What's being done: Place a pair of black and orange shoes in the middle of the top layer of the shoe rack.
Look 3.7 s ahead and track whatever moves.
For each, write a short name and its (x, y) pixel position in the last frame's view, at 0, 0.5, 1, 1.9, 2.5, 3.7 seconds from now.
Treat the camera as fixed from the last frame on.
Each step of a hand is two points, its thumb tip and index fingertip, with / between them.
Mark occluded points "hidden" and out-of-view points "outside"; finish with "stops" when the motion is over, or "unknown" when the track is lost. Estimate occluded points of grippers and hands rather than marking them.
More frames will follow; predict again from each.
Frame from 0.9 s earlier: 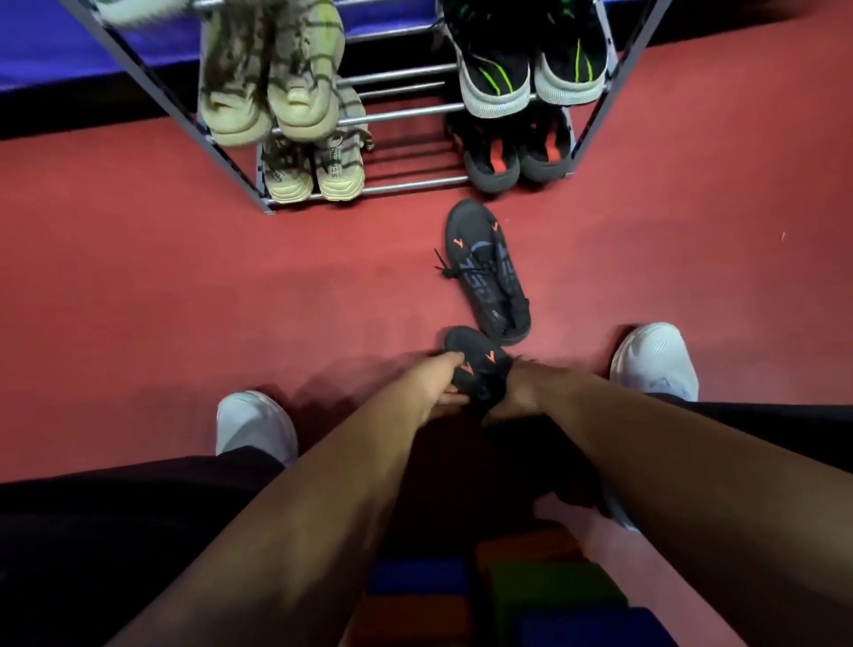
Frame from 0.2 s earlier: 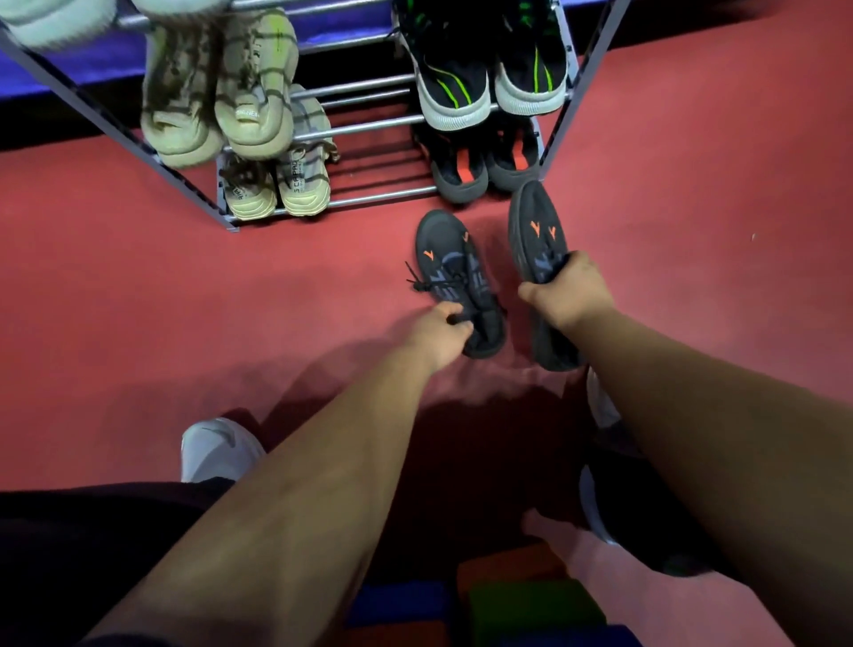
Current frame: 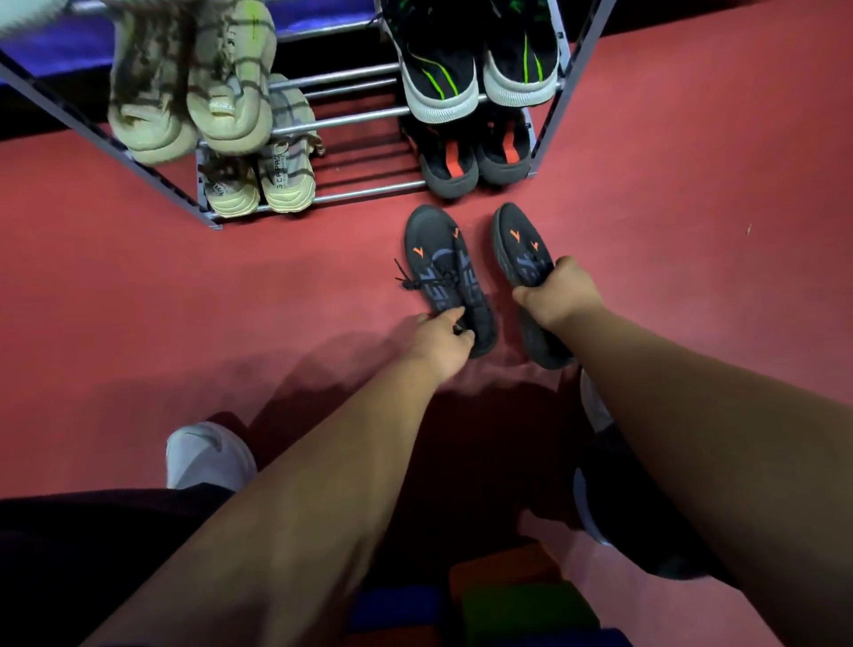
black shoe with orange marks: (449, 279) (420, 276) (422, 278) (43, 15) hidden outside
black shoe with orange marks: (530, 280) (514, 294) (512, 290) (360, 70) hidden outside
left hand: (469, 327)/(459, 307) (425, 302)/(384, 306) (438, 337)/(381, 298) (28, 77)/outside unknown
right hand: (513, 293)/(550, 279) (488, 334)/(547, 295) (482, 331)/(535, 298) (354, 64)/(417, 49) unknown

